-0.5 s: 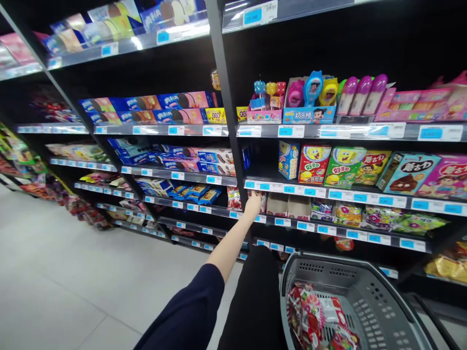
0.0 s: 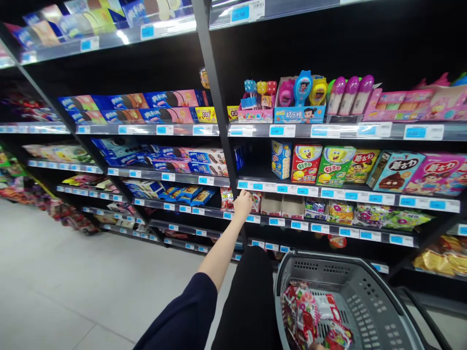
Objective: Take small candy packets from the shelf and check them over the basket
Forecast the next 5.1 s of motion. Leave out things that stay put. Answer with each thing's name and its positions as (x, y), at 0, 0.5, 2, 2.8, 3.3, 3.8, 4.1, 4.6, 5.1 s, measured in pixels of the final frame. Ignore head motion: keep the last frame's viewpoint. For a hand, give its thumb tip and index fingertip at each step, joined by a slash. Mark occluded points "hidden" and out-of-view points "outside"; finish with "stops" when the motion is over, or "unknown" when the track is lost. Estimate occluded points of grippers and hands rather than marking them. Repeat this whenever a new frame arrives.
red and white candy packet: (252, 202) (253, 225) (330, 311) (328, 311) (327, 297) (331, 307) (330, 306) (329, 309) (334, 296)
left hand: (249, 198)/(251, 199) (246, 211)/(247, 213) (320, 305)/(318, 295) (322, 301)/(324, 295) (317, 302)/(308, 264) (324, 315)/(325, 293) (323, 302)/(323, 294) (319, 298)/(317, 298) (308, 292)/(319, 286)

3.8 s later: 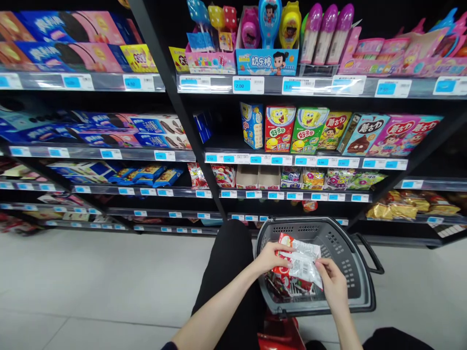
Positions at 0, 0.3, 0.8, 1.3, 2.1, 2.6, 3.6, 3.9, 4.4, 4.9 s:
red and white candy packet: (299, 261) (299, 260) (297, 263) (302, 252) (302, 261) (303, 261) (301, 248) (303, 271) (308, 261) (305, 262)
left hand: (293, 268)/(295, 251) (293, 259)/(293, 252) (289, 256)/(287, 256) (280, 253)/(290, 246) (287, 250)/(286, 258) (288, 251)/(279, 260) (293, 257)/(295, 246) (291, 268)/(297, 255) (297, 262)/(296, 248) (291, 251)/(289, 254)
right hand: (317, 264)/(315, 265) (317, 263)/(316, 266) (314, 263)/(316, 270) (323, 264)/(320, 258) (322, 262)/(327, 277) (323, 262)/(323, 273) (313, 263)/(320, 268) (323, 272)/(325, 251) (324, 266)/(324, 260) (321, 262)/(321, 267)

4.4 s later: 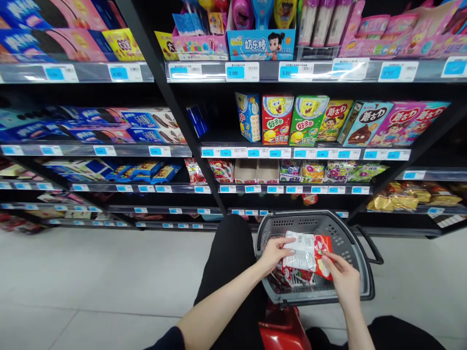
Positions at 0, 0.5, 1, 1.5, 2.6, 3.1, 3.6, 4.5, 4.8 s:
red and white candy packet: (307, 254) (304, 255) (304, 252) (305, 255) (297, 259) (297, 259) hidden hidden hidden
red and white candy packet: hidden hidden hidden hidden (220, 174) (250, 210) (288, 250) stops
left hand: (296, 254)/(295, 241) (290, 245)/(288, 248) (287, 247)/(290, 242) (290, 244)/(285, 255) (223, 173)/(219, 168) (246, 209)/(236, 202) (277, 251)/(273, 230) (278, 250)/(278, 248) (278, 246)/(276, 247)
right hand: (323, 258)/(323, 252) (320, 254)/(320, 259) (325, 255)/(322, 251) (324, 257)/(323, 262) unknown

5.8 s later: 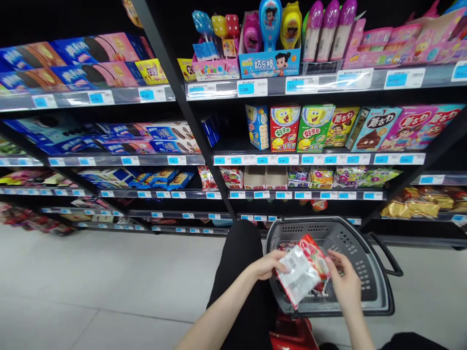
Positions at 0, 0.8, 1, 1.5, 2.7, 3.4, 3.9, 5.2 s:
red and white candy packet: (302, 269) (309, 275) (308, 272) (307, 270) (313, 268) (308, 273) (312, 266) (309, 272)
left hand: (290, 274)/(296, 262) (294, 271)/(296, 248) (295, 261)/(295, 245) (295, 261)/(293, 242) (301, 269)/(302, 249) (296, 260)/(296, 259) (290, 260)/(299, 255) (239, 188)/(235, 175)
right hand: (324, 263)/(324, 256) (325, 276)/(318, 275) (324, 275)/(317, 271) (325, 275)/(317, 269) (322, 271)/(321, 265) (319, 270)/(320, 272) (339, 265)/(328, 258) (294, 278)/(292, 275)

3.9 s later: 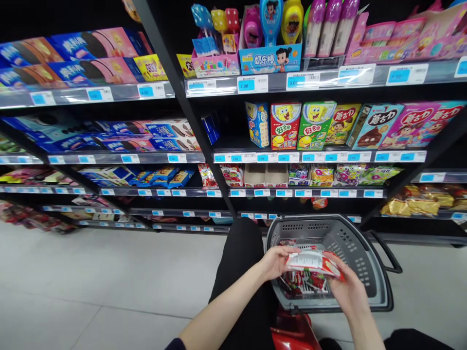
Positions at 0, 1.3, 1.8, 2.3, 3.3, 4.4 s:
red and white candy packet: hidden (230, 176) (232, 176) (256, 226) (301, 259) (301, 256)
left hand: (290, 256)/(299, 251) (240, 186)/(235, 173) (231, 180)/(235, 181) (250, 209)/(246, 211) (293, 259)/(294, 242) (289, 249)/(290, 245)
right hand: (339, 261)/(328, 254) (294, 274)/(292, 272) (292, 290)/(291, 288) (296, 259)/(292, 255) (320, 267)/(318, 248) unknown

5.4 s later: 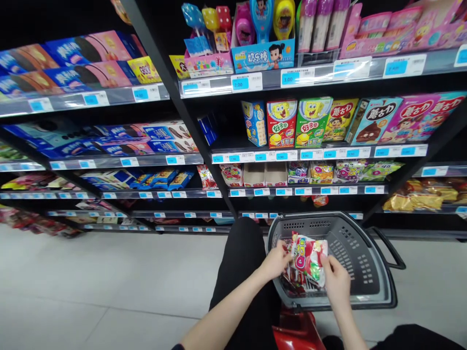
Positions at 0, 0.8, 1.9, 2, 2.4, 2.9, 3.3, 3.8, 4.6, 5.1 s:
red and white candy packet: (306, 259) (308, 256) (306, 265) (306, 266) (309, 268) (308, 260) (310, 262) (304, 264) (304, 264) hidden
red and white candy packet: hidden hidden hidden hidden hidden hidden hidden (231, 179) (269, 236) (306, 254)
left hand: (296, 253)/(293, 251) (298, 257)/(287, 228) (292, 251)/(291, 249) (291, 252)/(292, 251) (282, 258)/(294, 253) (291, 246)/(288, 258) (272, 235)/(271, 236) (240, 172)/(237, 168) (254, 215)/(250, 216) (281, 251)/(282, 244)
right hand: (321, 257)/(321, 271) (319, 263)/(321, 244) (325, 261)/(324, 261) (326, 262)/(324, 263) (335, 267)/(328, 264) (325, 261)/(327, 268) (308, 265)/(306, 267) unknown

